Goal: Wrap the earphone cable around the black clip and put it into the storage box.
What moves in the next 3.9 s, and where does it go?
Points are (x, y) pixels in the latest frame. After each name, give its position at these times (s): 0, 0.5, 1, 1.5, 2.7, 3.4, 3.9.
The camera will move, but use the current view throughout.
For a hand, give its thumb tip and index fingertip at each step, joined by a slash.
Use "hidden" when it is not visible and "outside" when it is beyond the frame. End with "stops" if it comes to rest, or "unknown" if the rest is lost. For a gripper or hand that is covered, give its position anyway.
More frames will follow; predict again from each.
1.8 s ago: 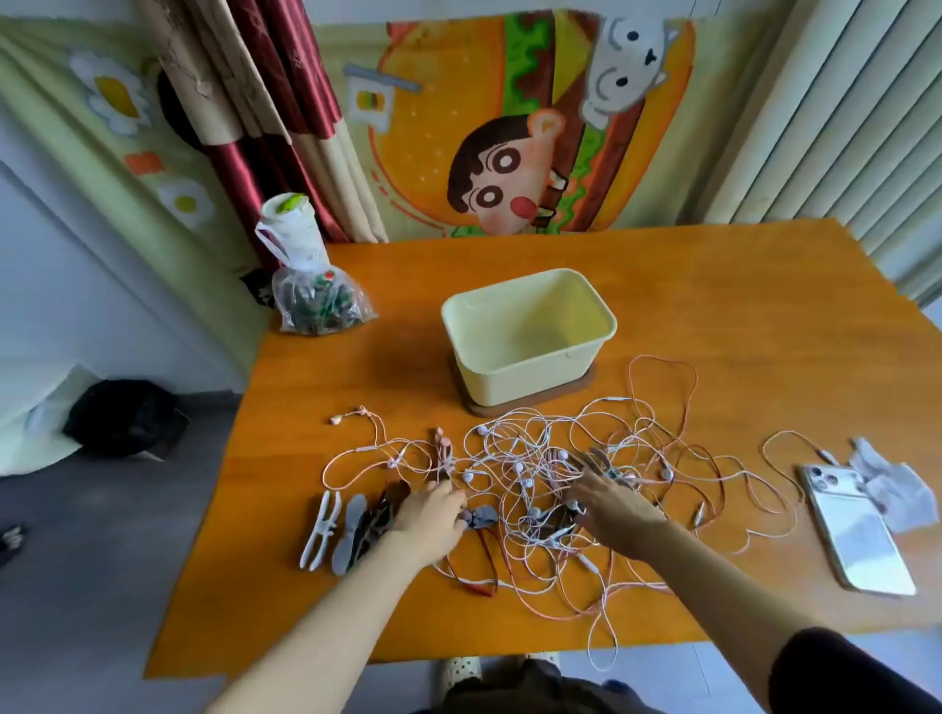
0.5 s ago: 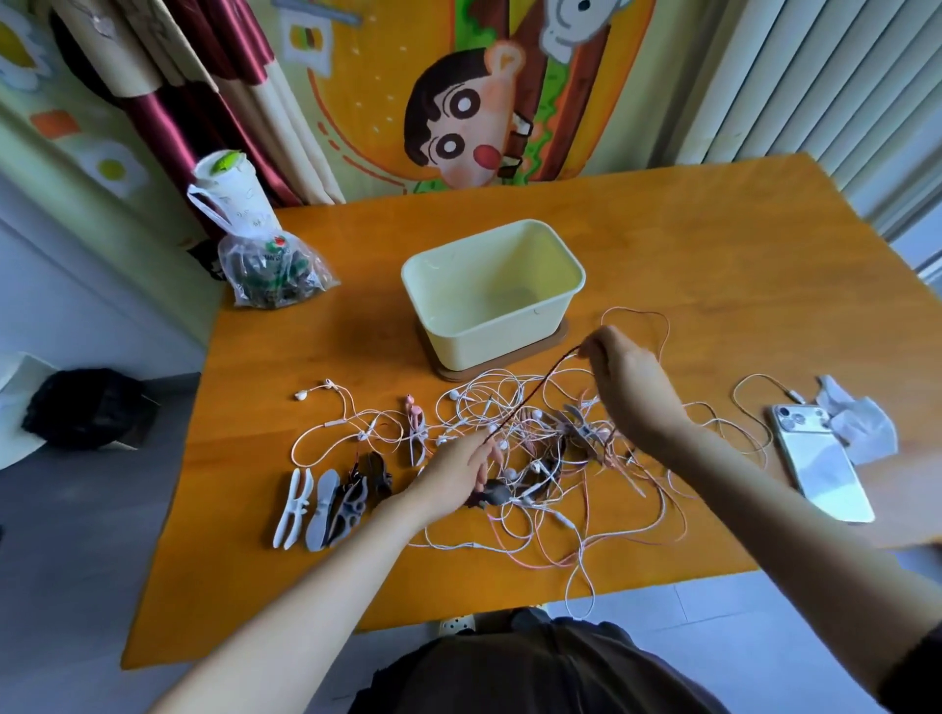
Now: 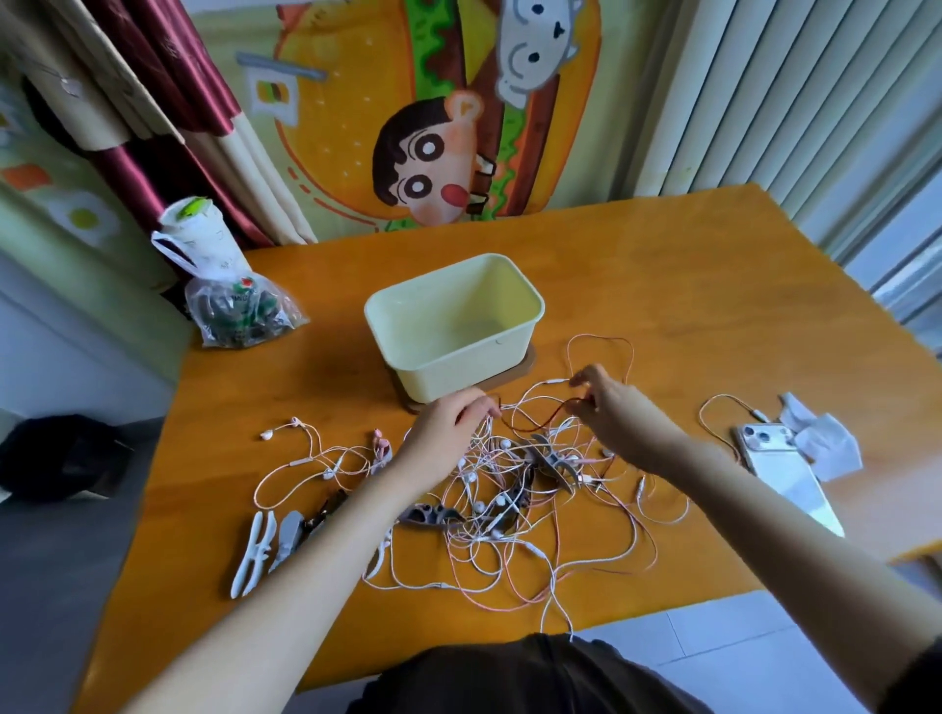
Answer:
red earphone cable: (537, 417) (576, 365) (606, 372) (547, 394) (530, 410) (565, 417) (542, 424)
left hand: (487, 396)/(501, 414) (491, 425)/(501, 449) (477, 408)/(491, 429) (563, 400)/(572, 408) (484, 397)/(494, 419) (551, 399)/(559, 423) (482, 431)/(476, 456)
right hand: (566, 405)/(568, 379) (609, 347)/(605, 375) (632, 347)/(628, 369) (562, 394)/(552, 382) (566, 410)/(561, 424) (616, 383)/(599, 334) (570, 420)/(554, 427)

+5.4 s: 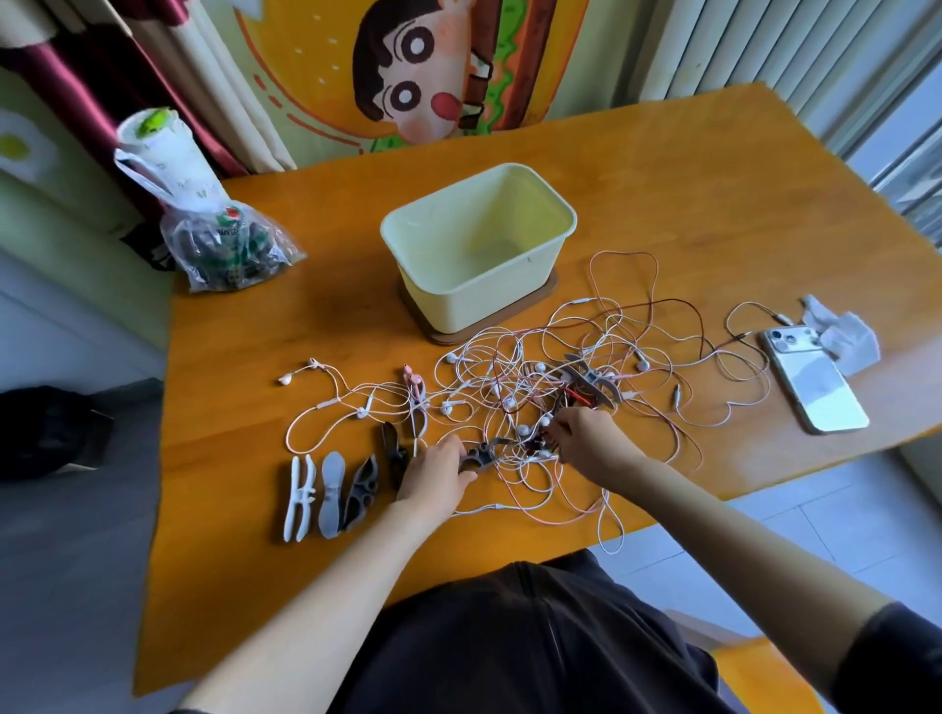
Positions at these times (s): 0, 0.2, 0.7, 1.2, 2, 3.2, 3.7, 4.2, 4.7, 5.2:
red earphone cable: (574, 400) (559, 395) (528, 386) (546, 383) (549, 352) (534, 370) (560, 367) (554, 371) (553, 378) (550, 383)
dark gray-black clip: (477, 456) (495, 443) (518, 401) (560, 388) (577, 360) (558, 378) (554, 373) (549, 379) (558, 400) (560, 402)
left hand: (474, 463)/(463, 449) (500, 464)/(479, 450) (532, 420)/(535, 402) (552, 399)/(553, 375) (551, 355)/(548, 350) (551, 376)/(539, 354) (540, 365)/(534, 350) (534, 372)/(534, 358) (544, 381)/(546, 372) (540, 376)/(541, 371)
right hand: (553, 425)/(551, 438) (533, 409)/(526, 427) (535, 397)/(533, 409) (567, 378)/(563, 383) (583, 354)/(583, 343) (567, 362)/(569, 359) (564, 366)/(559, 361) (565, 369)/(555, 357) (561, 376)/(546, 374) (562, 376)/(548, 377)

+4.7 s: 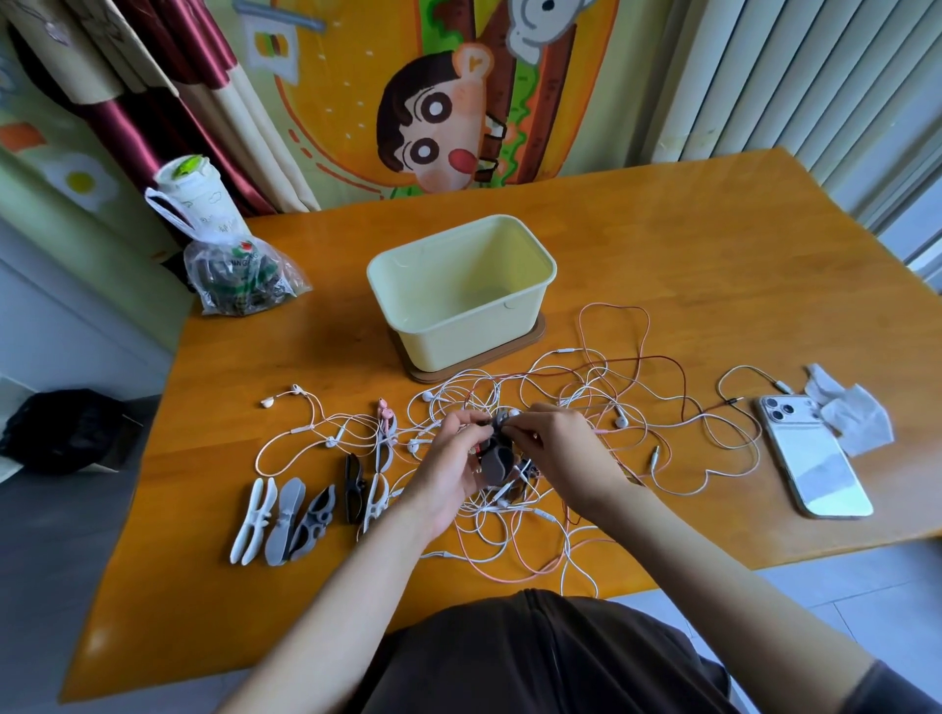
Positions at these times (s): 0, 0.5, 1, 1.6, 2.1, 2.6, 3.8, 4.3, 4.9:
red earphone cable: (500, 425) (502, 431) (506, 435) (507, 428) (512, 412) (521, 423) (537, 425) (501, 401) (519, 430)
dark gray-black clip: (496, 449) (503, 451) (506, 455) (506, 453) (498, 436) (504, 407) (515, 438) (497, 391) (497, 429)
left hand: (491, 428)/(495, 419) (492, 423)/(499, 418) (498, 447)/(517, 423) (513, 442)/(520, 442) (499, 432)/(506, 420) (494, 397)/(504, 380) (511, 433)/(518, 404) (489, 384)/(499, 372) (494, 422)/(492, 393)
right hand: (506, 424)/(495, 421) (509, 425)/(500, 425) (513, 444)/(501, 435) (510, 425)/(500, 424) (527, 399)/(518, 392) (516, 404)/(516, 410) (542, 391)/(536, 391) (522, 416)/(515, 437) (523, 410)/(519, 418)

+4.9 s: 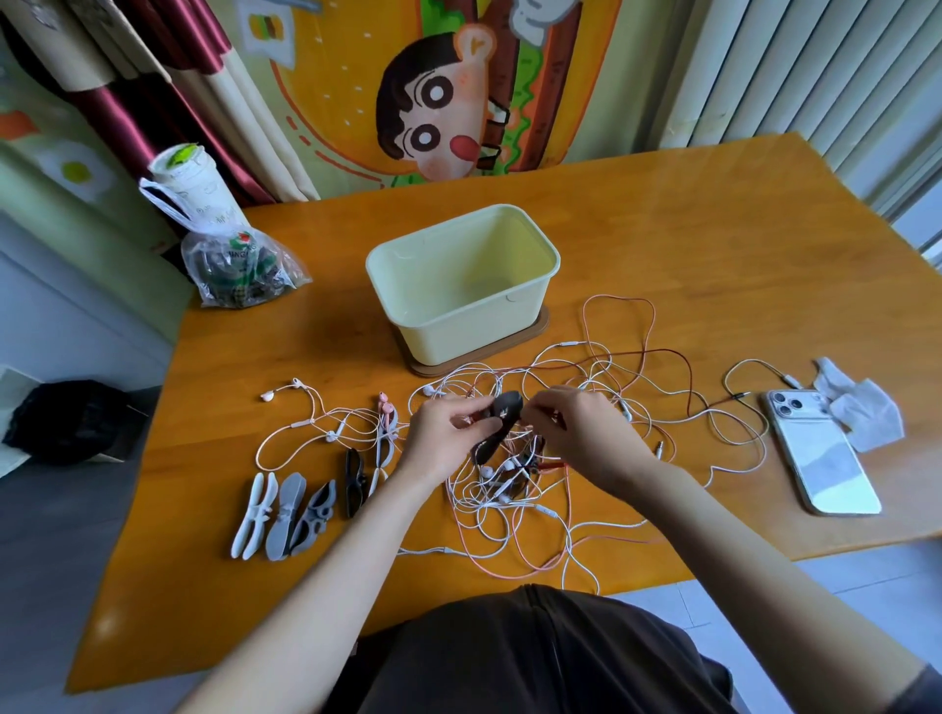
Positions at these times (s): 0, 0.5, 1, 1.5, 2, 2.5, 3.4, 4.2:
red earphone cable: (520, 427) (511, 411) (495, 396) (527, 428) (529, 437) (517, 451) (509, 393) (501, 412)
dark gray-black clip: (497, 425) (506, 409) (492, 390) (506, 432) (517, 453) (510, 459) (510, 392) (491, 391)
left hand: (495, 419)/(492, 389) (504, 403)/(511, 383) (484, 383)/(492, 378) (505, 430)/(504, 397) (515, 449)/(527, 432) (514, 445)/(525, 451) (502, 392)/(507, 380) (490, 391)/(482, 360)
right hand: (524, 407)/(520, 415) (522, 423)/(520, 433) (521, 431)/(513, 447) (537, 408)/(531, 415) (542, 415)/(537, 417) (541, 410)/(539, 425) (537, 426)/(533, 426) (515, 418)/(507, 441)

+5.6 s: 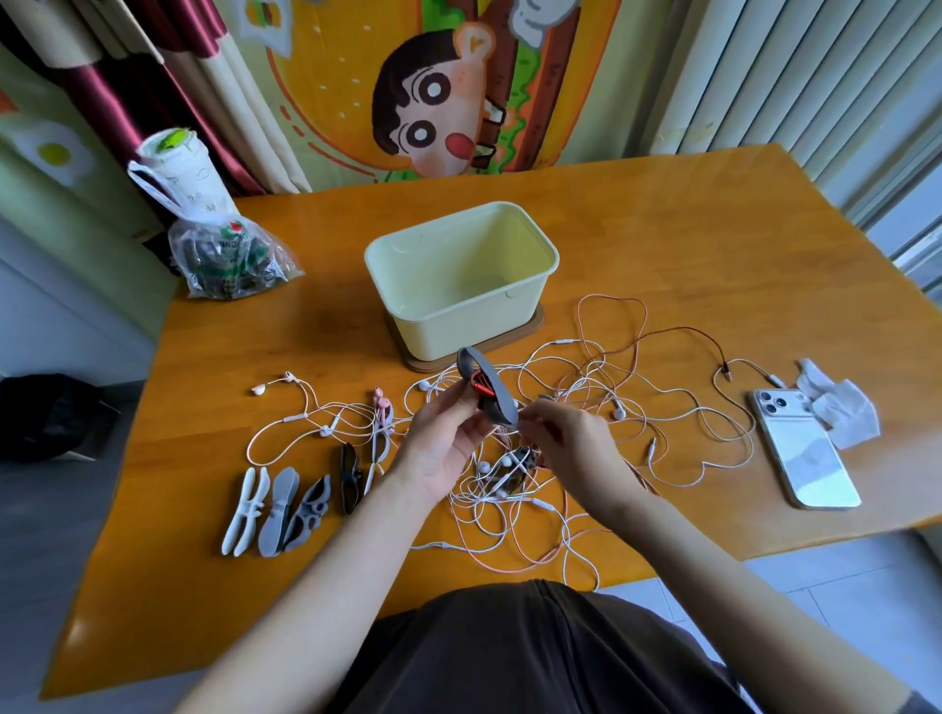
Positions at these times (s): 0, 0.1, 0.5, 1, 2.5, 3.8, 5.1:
red earphone cable: (484, 389) (486, 388) (495, 419) (526, 439) (514, 424) (501, 420) (504, 385)
dark gray-black clip: (487, 387) (488, 388) (484, 407) (520, 437) (506, 425) (491, 407) (500, 382)
left hand: (481, 390)/(488, 376) (478, 389)/(487, 377) (481, 408)/(475, 375) (509, 437)/(524, 396) (495, 421)/(502, 389) (484, 407)/(477, 370) (495, 385)/(503, 367)
right hand: (523, 416)/(511, 414) (521, 420)/(509, 415) (513, 425)/(503, 424) (547, 385)/(540, 388) (545, 394)/(530, 399) (519, 424)/(505, 433) (522, 421)/(514, 427)

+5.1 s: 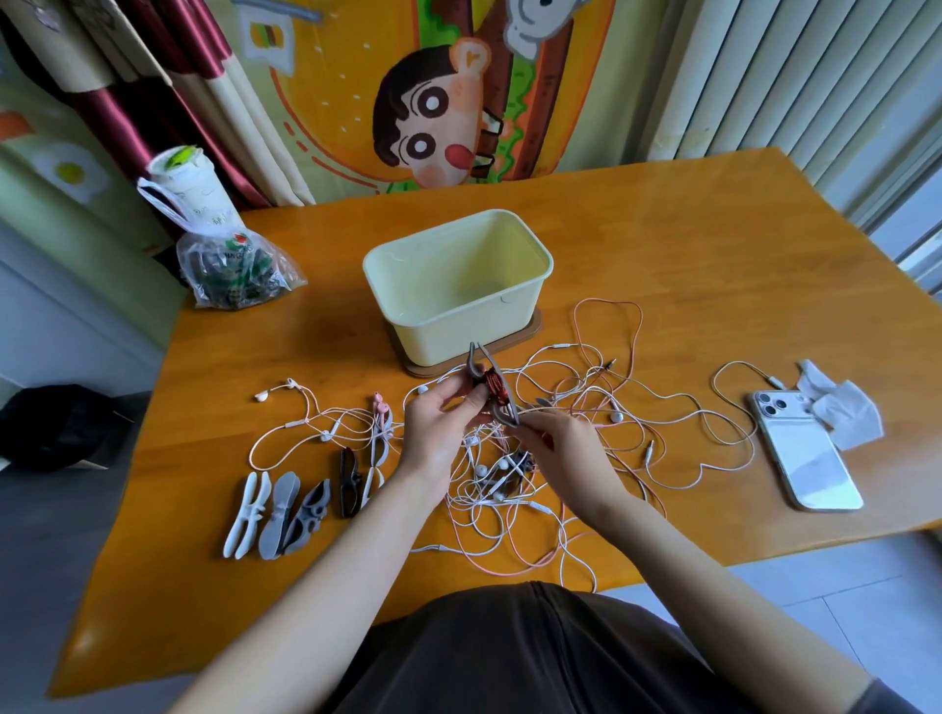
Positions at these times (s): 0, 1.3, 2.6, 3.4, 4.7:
red earphone cable: (496, 387) (507, 442) (483, 397) (519, 433) (474, 395)
dark gray-black clip: (492, 384) (503, 439) (481, 397) (508, 438) (469, 397)
left hand: (487, 388)/(494, 370) (488, 435)/(499, 407) (476, 402)/(480, 392) (495, 442)/(506, 407) (459, 398)/(456, 386)
right hand: (515, 423)/(507, 429) (535, 404)/(524, 402) (523, 419)/(507, 428) (541, 388)/(529, 396) (513, 435)/(500, 444)

